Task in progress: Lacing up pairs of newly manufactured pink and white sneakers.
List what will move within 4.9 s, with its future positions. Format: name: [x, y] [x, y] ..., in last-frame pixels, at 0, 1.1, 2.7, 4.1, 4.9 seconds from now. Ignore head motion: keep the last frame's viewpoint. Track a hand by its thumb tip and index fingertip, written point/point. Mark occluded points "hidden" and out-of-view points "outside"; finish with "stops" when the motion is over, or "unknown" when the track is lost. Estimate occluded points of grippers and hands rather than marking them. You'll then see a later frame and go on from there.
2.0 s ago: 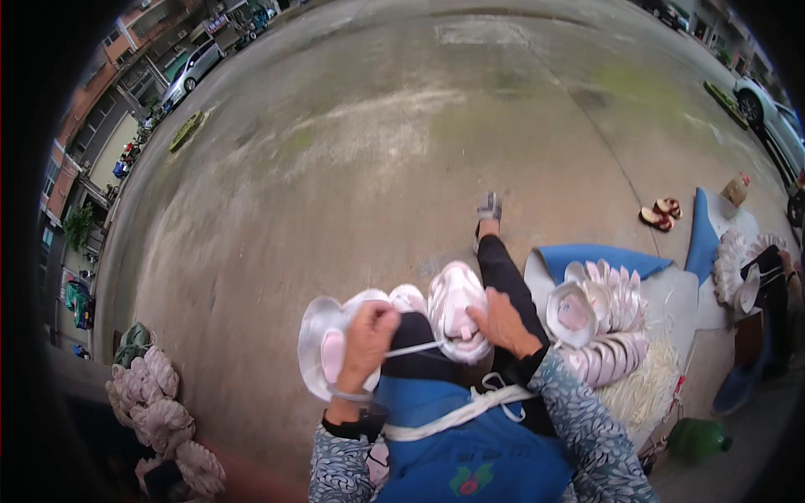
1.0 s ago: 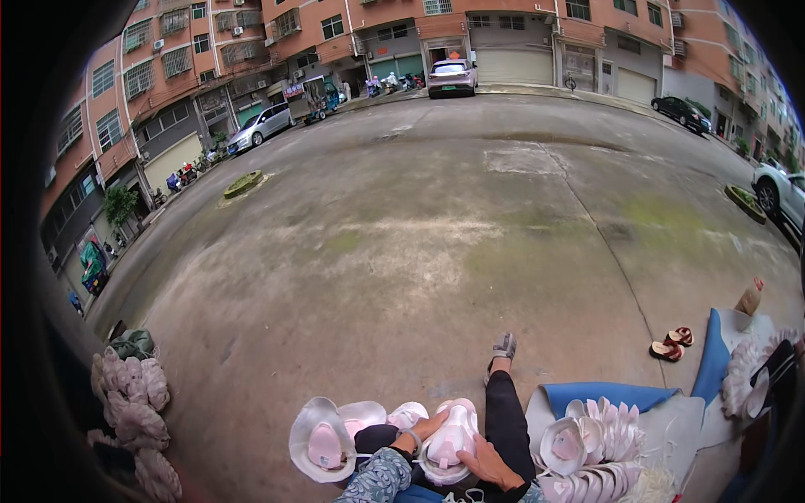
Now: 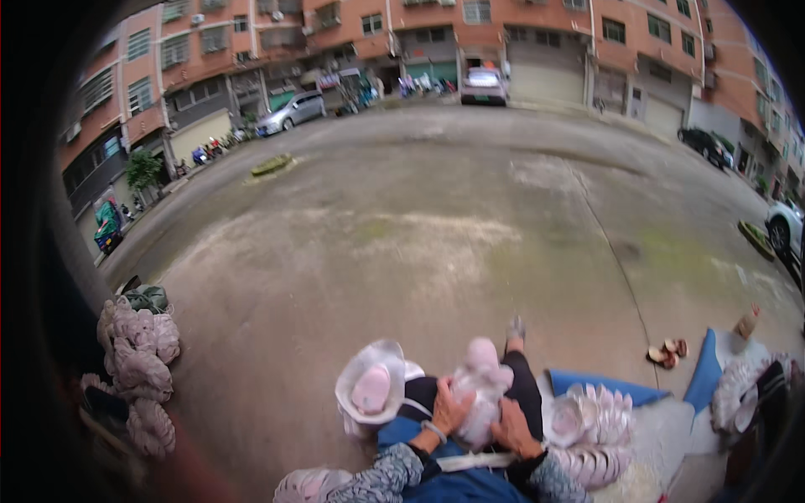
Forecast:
left hand: [474, 394]/[452, 378] [470, 401]/[462, 382] [457, 426]/[472, 393] [486, 423]/[484, 474] [478, 460]/[547, 486]
right hand: [494, 422]/[498, 401] [505, 402]/[514, 388] [490, 428]/[498, 428] [508, 463]/[504, 455] [544, 441]/[542, 434]

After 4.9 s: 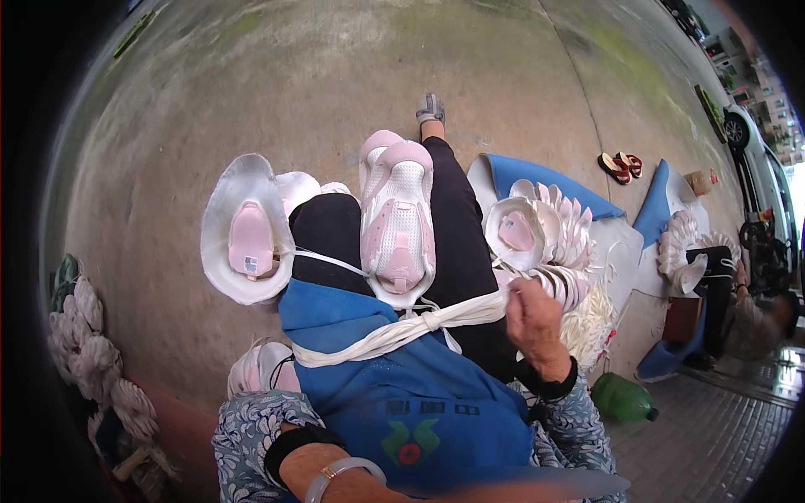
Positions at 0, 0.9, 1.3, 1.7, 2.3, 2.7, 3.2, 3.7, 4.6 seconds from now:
pink and white sneaker uppers: [399, 226] [405, 209] [401, 218] stops
white flat shoelace: hidden hidden hidden hidden [420, 252] [338, 280] [398, 267] [386, 278] [408, 273]
left hand: outside [413, 279]/[410, 237] [390, 290]/[391, 236] [387, 286]/[381, 229] [366, 251]/[384, 271] [144, 193]/[158, 203] [100, 278]/[110, 275] [303, 295]/[311, 305] [346, 316]/[364, 308]
right hand: [511, 296]/[509, 287] [412, 266]/[435, 230] [426, 271]/[434, 240] [442, 257]/[450, 229] [471, 264]/[470, 211] [448, 292]/[440, 299] [610, 221]/[602, 221] [467, 262]/[466, 251] [477, 280]/[480, 262]

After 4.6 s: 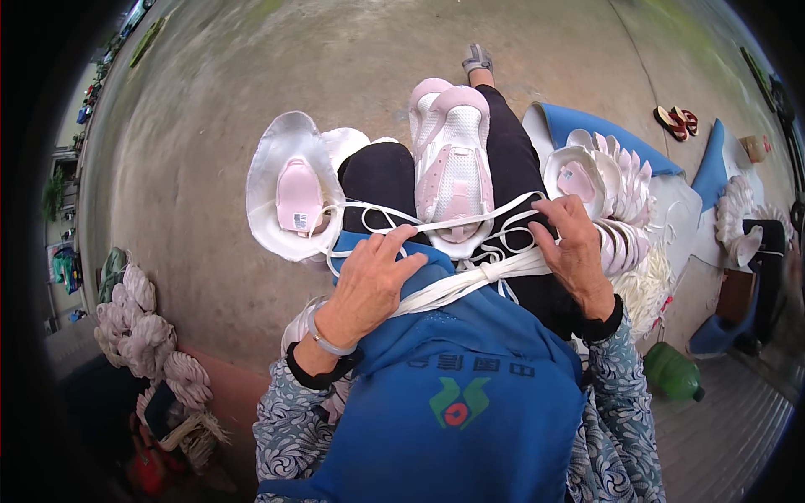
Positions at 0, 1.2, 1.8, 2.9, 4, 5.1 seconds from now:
left hand: [398, 268]/[417, 259] [424, 175]/[415, 161] [443, 171]/[435, 155] [453, 156]/[452, 147] stops
right hand: [536, 229]/[539, 209] [515, 172]/[510, 170] [484, 163]/[485, 156] stops

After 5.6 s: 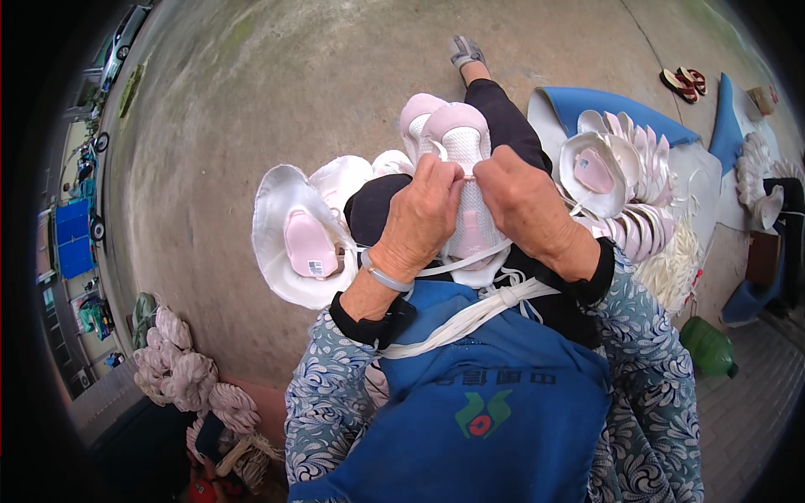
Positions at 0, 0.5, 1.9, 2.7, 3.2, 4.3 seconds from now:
left hand: [459, 185]/[455, 175] [450, 201]/[440, 182] [456, 186]/[451, 171] [451, 183]/[444, 175] [439, 190]/[432, 177] [435, 187]/[428, 185]
right hand: [493, 184]/[490, 176] [487, 186]/[481, 177] [473, 185]/[476, 183] [470, 183]/[473, 177] [474, 184]/[474, 173] [468, 188]/[468, 174]

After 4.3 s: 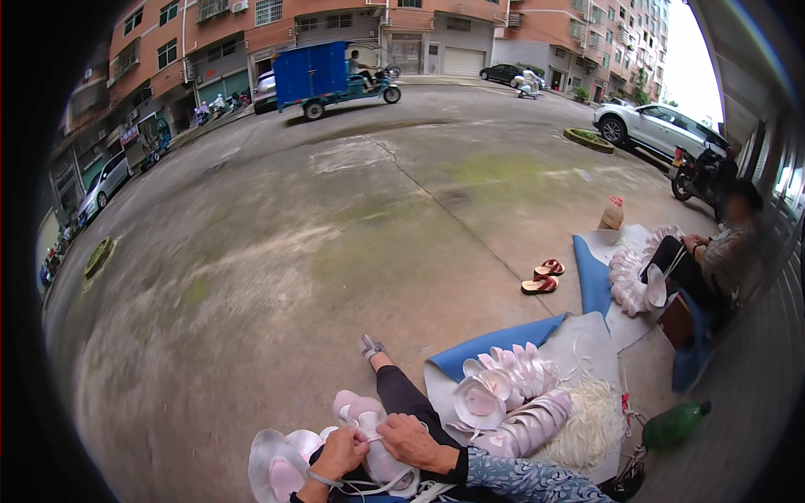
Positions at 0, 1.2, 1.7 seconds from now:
white flat shoelace: [387, 484] [370, 485] [331, 487]
left hand: [364, 443]/[360, 443] [274, 448]/[272, 438] [282, 470]/[281, 459]
right hand: [384, 441]/[381, 433] [369, 449]/[369, 445] outside

